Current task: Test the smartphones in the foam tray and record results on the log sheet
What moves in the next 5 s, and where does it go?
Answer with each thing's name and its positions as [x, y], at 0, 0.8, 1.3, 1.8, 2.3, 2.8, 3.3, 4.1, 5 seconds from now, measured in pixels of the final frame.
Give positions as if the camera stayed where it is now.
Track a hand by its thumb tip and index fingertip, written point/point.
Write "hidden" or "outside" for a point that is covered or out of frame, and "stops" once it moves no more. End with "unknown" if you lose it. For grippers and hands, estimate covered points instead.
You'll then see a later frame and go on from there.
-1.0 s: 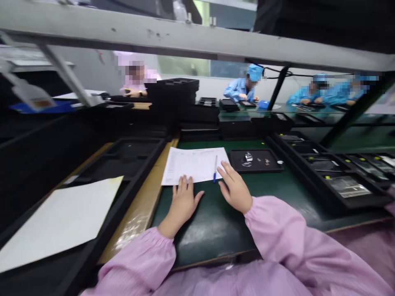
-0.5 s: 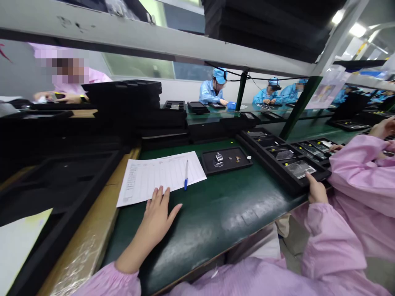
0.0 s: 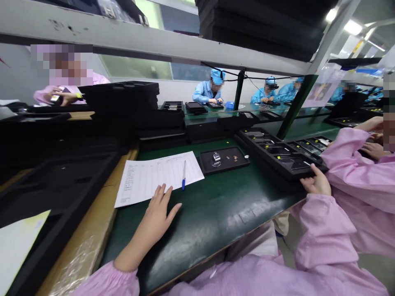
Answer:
black foam phone tray: [278, 153] [225, 165] [209, 224] [205, 224] [202, 218] stops
smartphone with yellow tab: [294, 164] [212, 181] [109, 273] [138, 244] [134, 240] stops
smartphone with yellow tab: [277, 150] [232, 145] [189, 230] [188, 229] [185, 227] stops
smartphone with yellow tab: [264, 141] [237, 131] [228, 200] [222, 209] [218, 206] stops
smartphone with yellow tab: [254, 133] [240, 122] [257, 183] [249, 198] [244, 192] stops
left hand: [178, 202]/[172, 187] [174, 199]/[185, 178] unknown
right hand: [307, 164]/[305, 164] [237, 211]/[240, 200] [284, 178]/[278, 184] [268, 198]/[271, 194] [239, 196]/[248, 178] [230, 195]/[242, 177] [209, 207]/[221, 185] [225, 225]/[221, 203] [222, 218]/[219, 201]

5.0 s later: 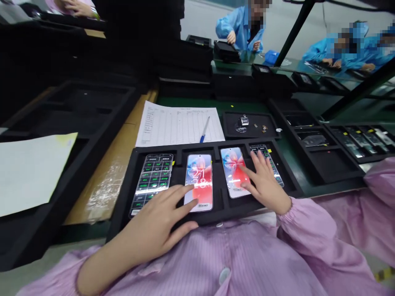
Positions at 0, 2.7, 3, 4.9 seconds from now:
left hand: [190, 225]/[198, 206] [129, 209]/[132, 186] [160, 216]/[170, 199] [149, 157]/[151, 151]

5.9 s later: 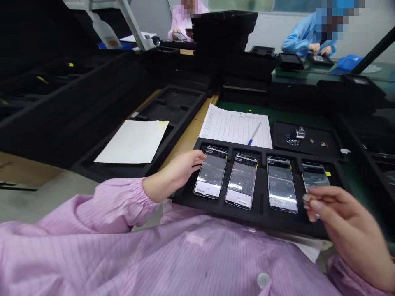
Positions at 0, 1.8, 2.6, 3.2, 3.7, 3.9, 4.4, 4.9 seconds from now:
smartphone with yellow tab: [242, 181] [242, 181] [252, 178] [253, 163] [244, 168] [241, 174] [244, 170] [244, 170]
smartphone with yellow tab: [281, 184] [281, 184] [281, 184] [281, 184] [281, 184] [281, 184] [292, 182] [305, 172]
small metal test plug: [312, 141] [313, 137] [263, 212] [270, 205] hidden hidden hidden hidden
small metal test plug: [323, 144] [323, 144] [323, 144] [323, 144] [323, 144] [336, 140] [340, 165] [315, 212]
right hand: [306, 201]/[302, 190] [310, 135]/[312, 137] [265, 217]/[269, 223] [270, 205]/[274, 213] [287, 177]/[289, 178] [326, 137]/[332, 144] [341, 162]/[335, 159] [317, 215]/[315, 224]

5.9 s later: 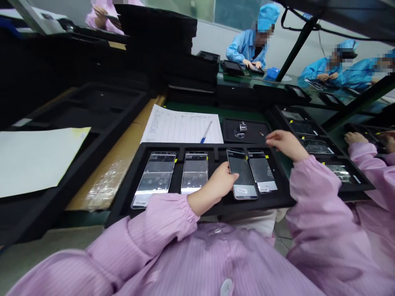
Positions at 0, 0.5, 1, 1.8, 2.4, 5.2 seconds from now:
smartphone with yellow tab: [262, 172] [262, 172] [263, 158] [289, 158] [289, 153] [263, 174]
small metal test plug: [262, 135] [263, 129] [298, 189] [312, 192] [308, 192] hidden
left hand: [238, 174]/[239, 166] [271, 188]/[257, 161] [275, 165]/[271, 165] [287, 157]/[283, 151] [293, 157]/[281, 148] unknown
right hand: [263, 146]/[264, 144] [258, 127]/[258, 128] [287, 187]/[278, 182] [301, 191]/[300, 201] [298, 191]/[293, 199] [253, 167]/[258, 153]

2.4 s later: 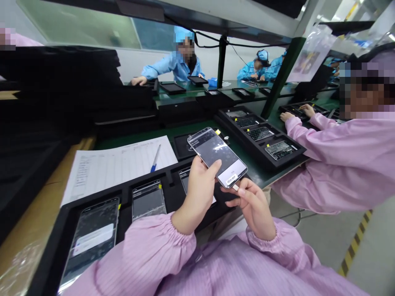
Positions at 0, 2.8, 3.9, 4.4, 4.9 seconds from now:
smartphone with yellow tab: [217, 157] [221, 180] [210, 182] stops
right hand: [237, 188]/[240, 195] [212, 176]/[214, 161] [170, 220]/[155, 209] [197, 205]/[193, 191] [239, 176]/[248, 164]

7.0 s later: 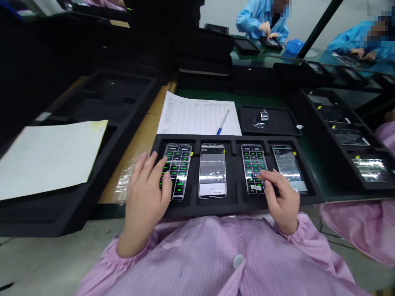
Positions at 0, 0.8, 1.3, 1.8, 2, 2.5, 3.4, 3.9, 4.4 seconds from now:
left hand: [168, 174]/[170, 158] [164, 175]/[169, 179] [163, 176]/[170, 175] [148, 180]/[154, 164] [161, 179]/[169, 164] [174, 191]/[186, 173] [186, 218]/[196, 200] [177, 197]/[191, 181] [180, 189]/[194, 170]
right hand: [269, 182]/[262, 178] [296, 179]/[285, 180] [290, 178]/[282, 177] [286, 181]/[280, 178] [285, 180]/[279, 178] [293, 177]/[290, 168] [242, 212]/[229, 201] [291, 197]/[282, 193] [322, 181]/[311, 177]

